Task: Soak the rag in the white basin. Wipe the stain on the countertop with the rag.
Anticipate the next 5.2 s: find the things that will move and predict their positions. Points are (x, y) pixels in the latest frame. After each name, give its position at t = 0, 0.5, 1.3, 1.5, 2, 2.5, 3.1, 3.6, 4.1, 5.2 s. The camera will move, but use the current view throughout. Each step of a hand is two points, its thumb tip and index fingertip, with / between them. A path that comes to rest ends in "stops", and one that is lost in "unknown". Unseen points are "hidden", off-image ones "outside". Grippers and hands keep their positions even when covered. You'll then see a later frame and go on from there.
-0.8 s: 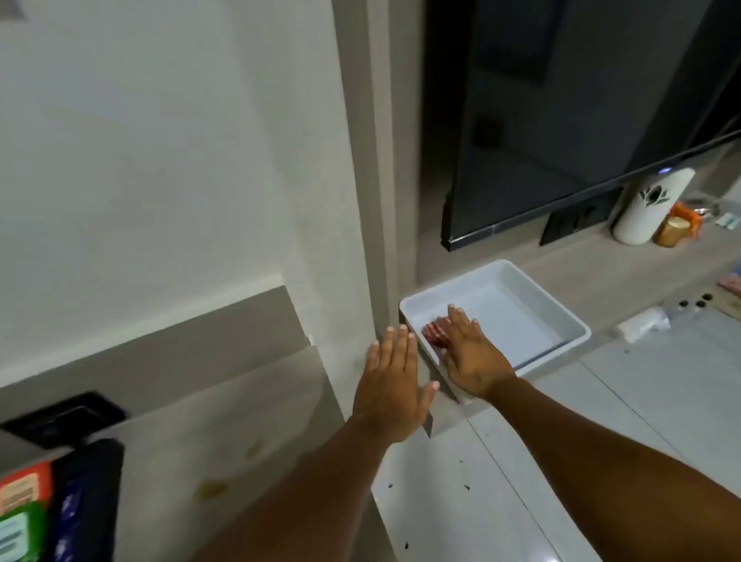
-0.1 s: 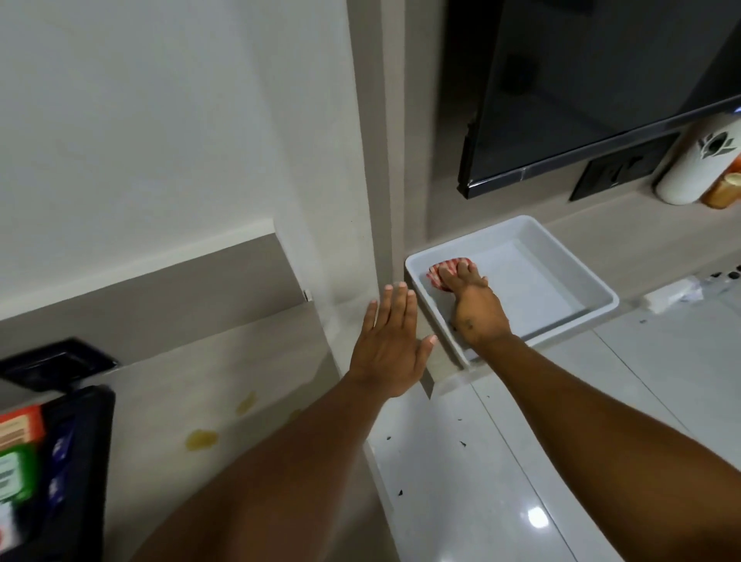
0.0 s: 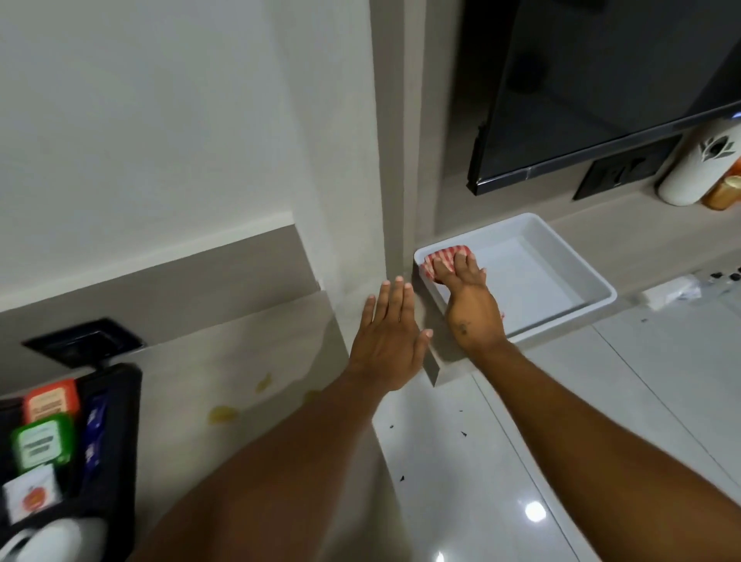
red and white checked rag: (447, 263) (327, 493) (291, 423) (297, 362) (251, 361) (244, 432) (227, 530) outside (272, 493) (240, 433)
left hand: (428, 330)/(407, 289) outside/(258, 492) outside outside outside outside outside outside outside outside/(169, 560)
right hand: (440, 286)/(451, 254) (329, 533)/(317, 480) (291, 453)/(280, 413) (299, 387)/(289, 355) (266, 385)/(244, 361) (271, 463)/(238, 437) (265, 556)/(212, 544) outside (249, 534)/(260, 479) (230, 472)/(229, 433)

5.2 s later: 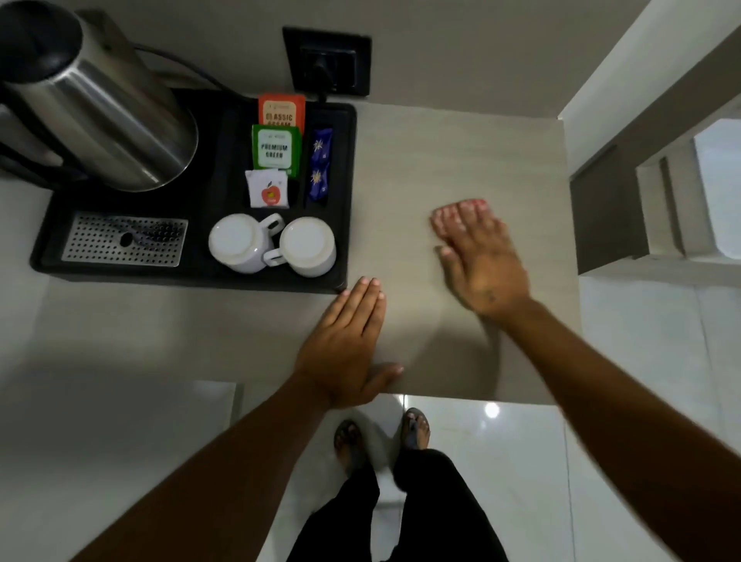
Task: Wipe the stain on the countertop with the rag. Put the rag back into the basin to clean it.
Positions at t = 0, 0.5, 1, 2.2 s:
red and white checked rag: (463, 221) (433, 292) (462, 302) outside
left hand: (400, 360)/(379, 292) (399, 362)/(377, 294) (393, 354)/(379, 293) outside/(725, 142)
right hand: (446, 250)/(446, 218) (426, 321)/(417, 281) (445, 328)/(440, 288) outside

